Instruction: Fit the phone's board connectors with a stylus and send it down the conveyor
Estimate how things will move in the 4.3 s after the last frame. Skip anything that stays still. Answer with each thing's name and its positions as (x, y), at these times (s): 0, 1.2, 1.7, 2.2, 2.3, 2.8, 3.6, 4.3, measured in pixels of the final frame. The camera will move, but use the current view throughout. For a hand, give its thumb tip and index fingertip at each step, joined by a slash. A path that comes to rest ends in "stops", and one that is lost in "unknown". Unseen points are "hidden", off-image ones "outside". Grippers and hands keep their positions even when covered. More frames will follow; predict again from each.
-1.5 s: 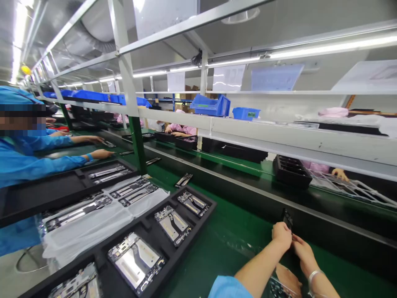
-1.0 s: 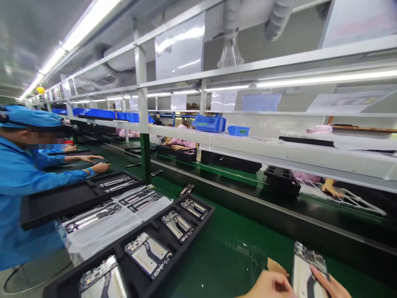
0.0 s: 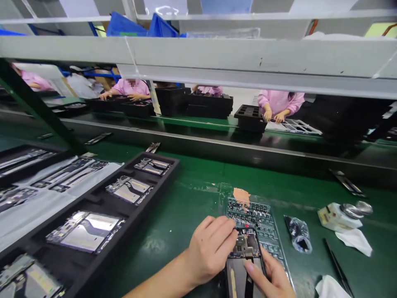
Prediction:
smartphone with exposed circuit board: (245, 267) outside outside (241, 256) (245, 257) (231, 262) (238, 273) (235, 274)
left hand: (231, 238)/(239, 236) outside (246, 283)/(244, 276) (257, 294)/(258, 235) (249, 282)/(257, 234) (224, 248)/(260, 271) (233, 265)/(273, 286) (234, 260)/(274, 286)
right hand: (246, 259)/(237, 238) outside (246, 274)/(253, 282) (269, 234)/(258, 232) (270, 234)/(260, 227) (260, 248)/(257, 249) (263, 241)/(267, 263) (264, 241)/(268, 262)

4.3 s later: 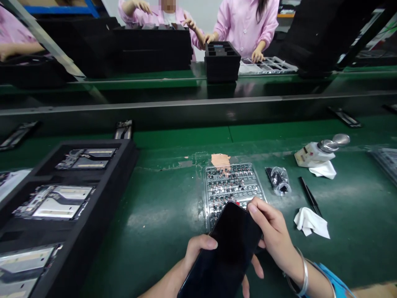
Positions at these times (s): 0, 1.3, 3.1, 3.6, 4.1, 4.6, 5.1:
smartphone with exposed circuit board: (222, 252) (231, 274) (221, 269) (219, 280) stops
black stylus tool: (310, 196) (262, 210) (285, 286) (332, 223) (298, 261) (277, 280) (276, 284)
left hand: (218, 241)/(264, 247) (240, 253)/(237, 233) (224, 228)/(223, 246) (218, 227)/(218, 249) (219, 228)/(218, 251) stops
right hand: (249, 207)/(255, 224) (254, 213)/(250, 216) (280, 289)/(271, 280) (315, 213)/(317, 207) (270, 242)/(272, 244) (236, 251)/(244, 257) (238, 253)/(243, 257)

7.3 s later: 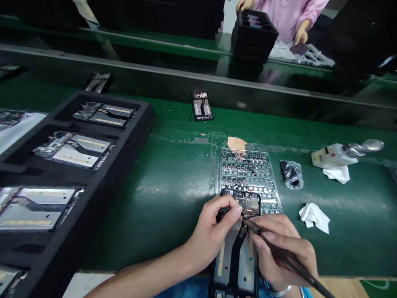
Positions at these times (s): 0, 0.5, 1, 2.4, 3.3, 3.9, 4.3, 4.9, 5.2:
smartphone with exposed circuit board: (238, 246) (238, 246) (239, 246) (250, 246) (242, 245) (240, 247) (240, 247) (250, 215) (235, 226)
black stylus tool: (290, 258) (291, 259) (326, 252) (281, 213) (274, 206) (272, 207) (272, 207) (292, 205) (295, 212)
left hand: (242, 207)/(239, 224) (242, 206)/(239, 223) (242, 205)/(239, 222) (241, 210)/(250, 205) (249, 218)/(246, 211) (251, 213)/(249, 212) (249, 211)/(246, 211) (257, 240)/(258, 194) (229, 224)/(273, 231)
right hand: (253, 235)/(265, 241) (255, 237)/(269, 242) (285, 222)/(281, 228) (258, 208)/(260, 211) (250, 205)/(253, 210) (249, 205)/(253, 211) (248, 207)/(252, 212) (272, 198)/(268, 199) (275, 203)/(266, 194)

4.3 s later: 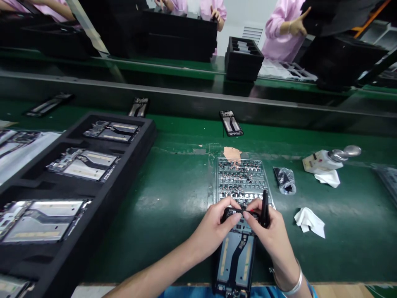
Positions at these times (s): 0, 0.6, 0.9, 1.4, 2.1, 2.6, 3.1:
smartphone with exposed circuit board: (236, 251) (244, 219) (229, 229) (227, 232) (228, 233) (245, 215) (233, 120)
black stylus tool: (265, 210) (282, 208) (283, 213) (287, 222) (287, 222) (319, 205) (322, 196)
left hand: (243, 215)/(241, 216) (252, 243)/(250, 198) (223, 225)/(264, 232) (217, 224)/(262, 237) (220, 218)/(264, 236) (240, 209)/(245, 201) (230, 111)/(229, 111)
right hand: (243, 212)/(247, 217) (264, 201)/(261, 204) (265, 206)/(258, 198) (261, 210)/(257, 212) (261, 209)/(258, 210) (304, 194)/(299, 191) (325, 200)/(321, 196)

